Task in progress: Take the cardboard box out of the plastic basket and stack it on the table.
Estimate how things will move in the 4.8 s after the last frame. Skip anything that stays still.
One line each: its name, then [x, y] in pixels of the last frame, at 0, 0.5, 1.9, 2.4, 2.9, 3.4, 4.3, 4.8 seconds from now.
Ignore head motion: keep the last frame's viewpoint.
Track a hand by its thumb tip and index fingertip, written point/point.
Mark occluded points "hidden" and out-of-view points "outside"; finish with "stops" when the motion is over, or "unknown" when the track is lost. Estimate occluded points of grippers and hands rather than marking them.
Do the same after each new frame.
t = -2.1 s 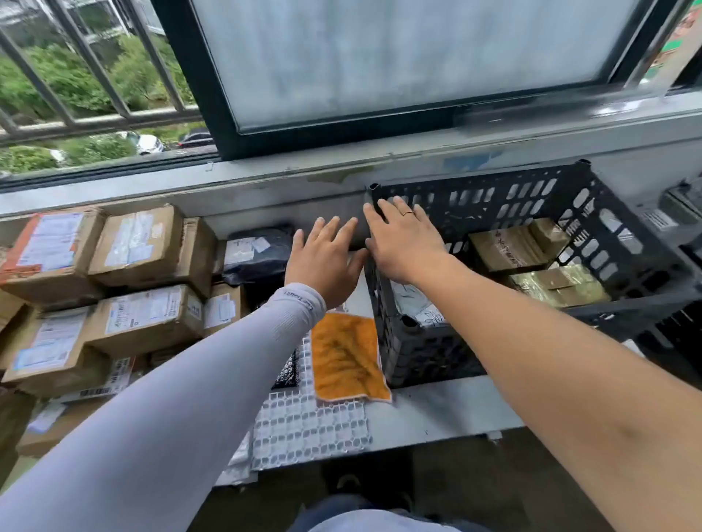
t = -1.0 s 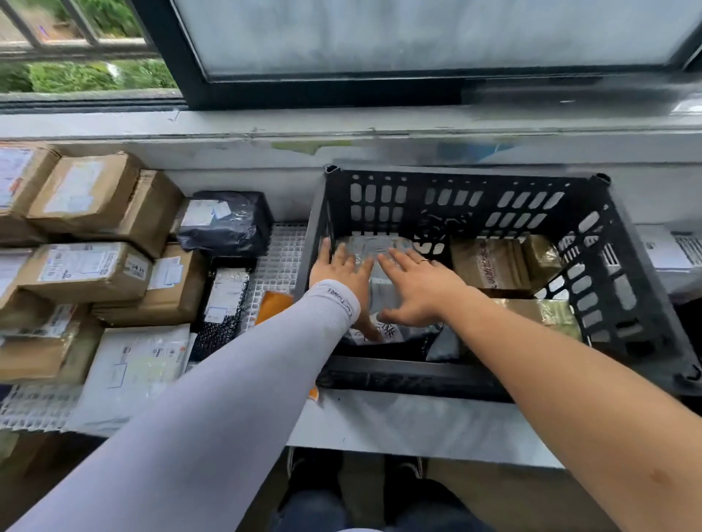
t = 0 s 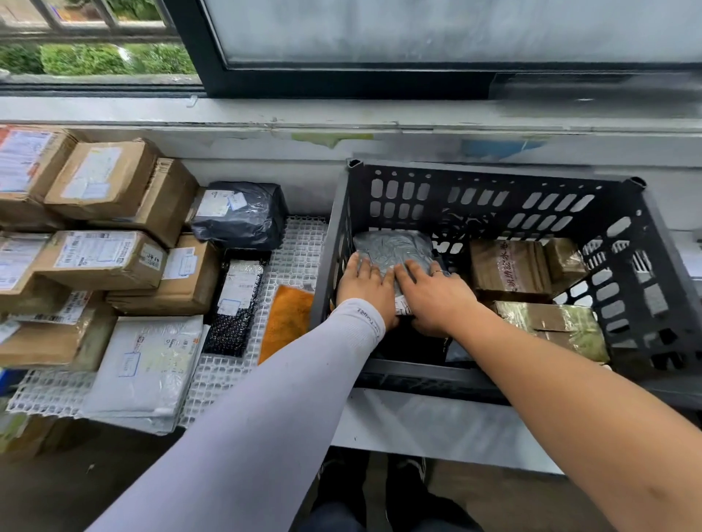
crinkled gray plastic mailer: [395, 265] [399, 261] [239, 286] [119, 327] [110, 332] [122, 300] [119, 274] [119, 282]
left hand: [398, 312]/[388, 261] [405, 289]/[403, 246] [212, 346]/[224, 283] [90, 372]/[98, 322] [86, 383]/[81, 329] [119, 374]/[83, 298] [52, 319]/[63, 251] [60, 287]/[76, 279]
right hand: [409, 318]/[400, 263] [420, 286]/[416, 252] [263, 333]/[263, 277] [128, 367]/[132, 319] [117, 372]/[117, 326] [151, 348]/[139, 302] [161, 327]/[126, 280] [151, 339]/[102, 299]

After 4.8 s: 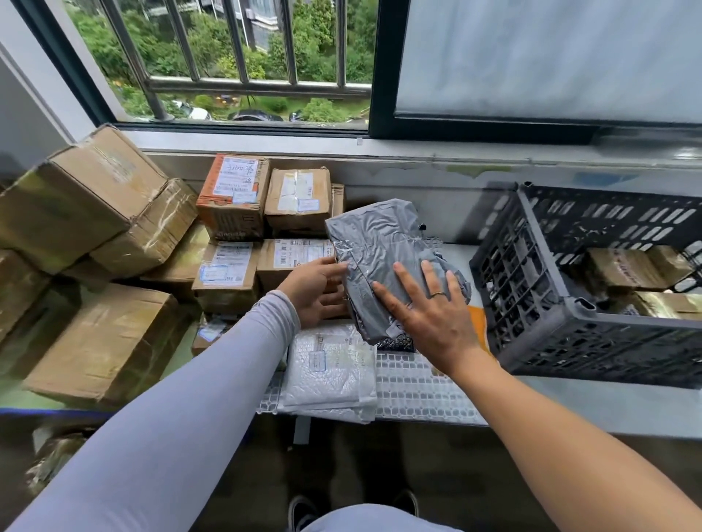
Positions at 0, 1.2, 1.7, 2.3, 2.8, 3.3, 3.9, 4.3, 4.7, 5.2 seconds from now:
crinkled gray plastic mailer: [389, 267] [360, 263] [365, 286] [349, 339] [325, 356] stops
left hand: [349, 269]/[353, 265] [337, 250]/[353, 258] [315, 267]/[333, 281] [299, 313]/[315, 334] [290, 324]/[305, 346] [305, 355]/[291, 347] [343, 394]/[321, 359] [345, 393]/[320, 358] [388, 358]/[365, 331] [511, 288]/[484, 255]
right hand: [413, 315]/[381, 279] [397, 294]/[380, 262] [409, 317]/[401, 282] [399, 362]/[390, 329] [344, 363]/[361, 347] [343, 364]/[365, 357] [344, 365]/[362, 357] [343, 367]/[365, 361] [386, 340]/[393, 305] [505, 264]/[500, 231]

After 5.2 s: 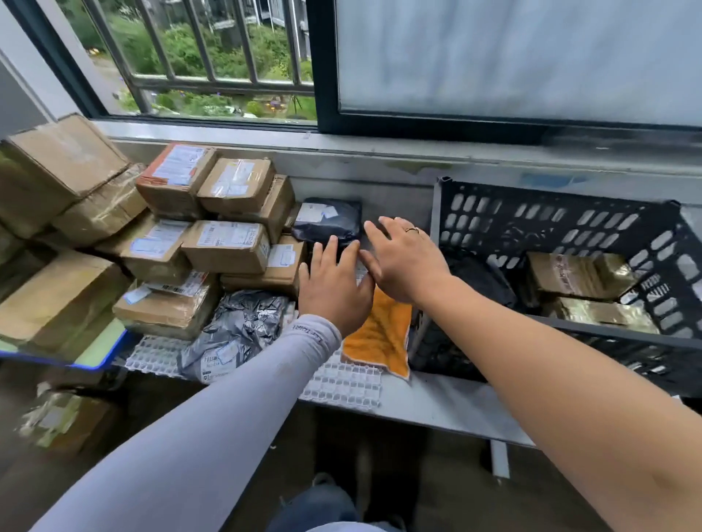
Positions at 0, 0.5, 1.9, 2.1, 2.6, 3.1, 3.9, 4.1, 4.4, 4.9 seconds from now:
round black plastic parcel: [477, 285] [477, 285] [465, 294] [463, 295] [477, 286] [517, 261] [565, 209] [526, 212] [443, 214] [325, 264]
left hand: [367, 272]/[352, 240] [452, 240]/[432, 205] [475, 323]/[460, 270] [466, 316]/[459, 272] [474, 295]/[479, 259] [515, 283]/[512, 236] [529, 246]/[571, 186] [495, 247]/[545, 184] [425, 239]/[455, 179] [313, 293]/[326, 235]
right hand: [361, 248]/[371, 219] [457, 224]/[468, 198] [487, 327]/[479, 276] [492, 323]/[478, 280] [514, 298]/[489, 266] [547, 277]/[531, 237] [593, 254]/[601, 188] [552, 257]/[560, 188] [478, 241]/[467, 182] [369, 277]/[348, 233]

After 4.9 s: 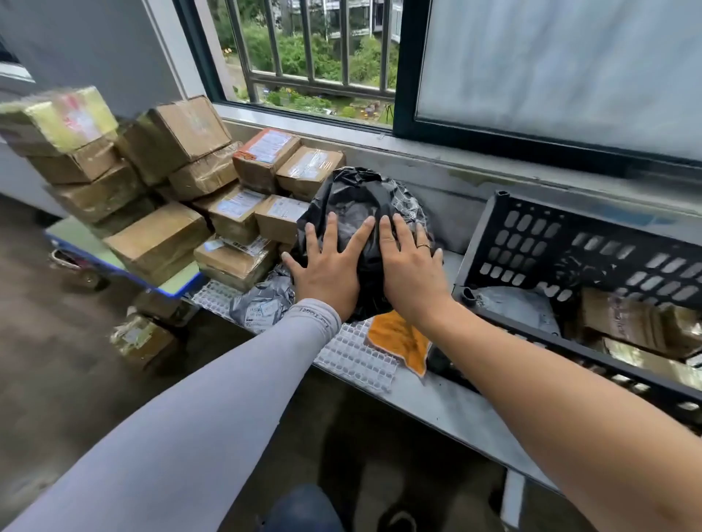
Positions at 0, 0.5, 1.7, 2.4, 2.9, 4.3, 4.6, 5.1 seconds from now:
round black plastic parcel: [362, 239] [307, 268] [270, 278] [275, 259] [273, 214] [275, 249] [277, 257] [279, 262]
left hand: [347, 262]/[369, 214] [301, 291]/[320, 252] [257, 305]/[279, 277] [280, 309]/[293, 261] [277, 226]/[290, 195] [277, 303]/[292, 262] [267, 304]/[295, 271] [267, 312]/[299, 282]
right hand: [399, 260]/[389, 217] [336, 290]/[339, 257] [294, 319]/[298, 283] [315, 278]/[315, 260] [286, 217]/[316, 198] [324, 261]/[323, 259] [328, 271]/[325, 269] [316, 261]/[352, 243]

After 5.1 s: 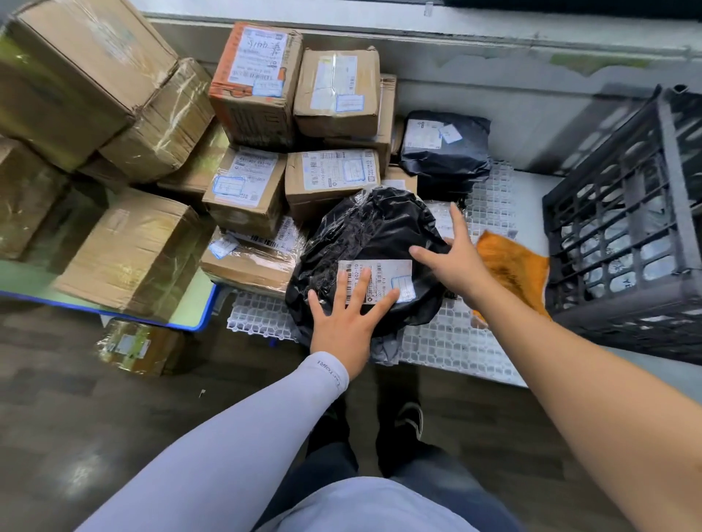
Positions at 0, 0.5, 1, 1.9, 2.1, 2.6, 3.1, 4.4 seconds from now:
round black plastic parcel: [367, 269] [375, 283] [362, 284] [357, 291] stops
left hand: [357, 332]/[395, 284] [378, 345]/[389, 292] [361, 338]/[374, 290] [359, 337]/[368, 291] [360, 337]/[369, 291] [360, 337]/[369, 291] [440, 303]/[432, 259] outside
right hand: [410, 249]/[447, 208] [426, 267]/[424, 237] [389, 290]/[370, 248] [369, 312]/[363, 256] [368, 312]/[365, 255] [374, 309]/[377, 263] [459, 286]/[454, 232] outside

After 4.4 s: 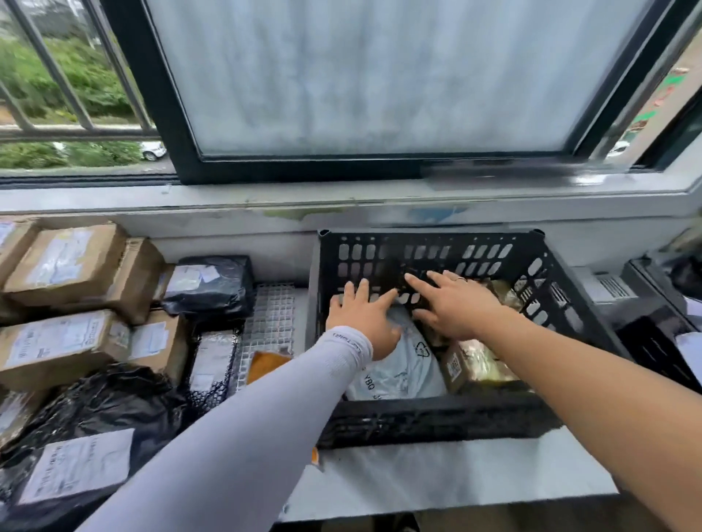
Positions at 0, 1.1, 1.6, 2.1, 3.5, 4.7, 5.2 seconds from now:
pale blue-gray printed mailer: [397, 362] [383, 345] [381, 346] [383, 336] [409, 276] [134, 357] [112, 380]
left hand: [398, 327]/[394, 285] [393, 393]/[369, 329] [399, 389]/[374, 329] [387, 386]/[378, 331] [401, 311]/[416, 271] [158, 379]/[169, 332] [124, 421]/[127, 372]
right hand: [411, 309]/[407, 270] [405, 405]/[382, 334] [402, 382]/[386, 341] [406, 364]/[387, 338] [438, 328]/[430, 272] [201, 396]/[183, 324] [167, 439]/[141, 363]

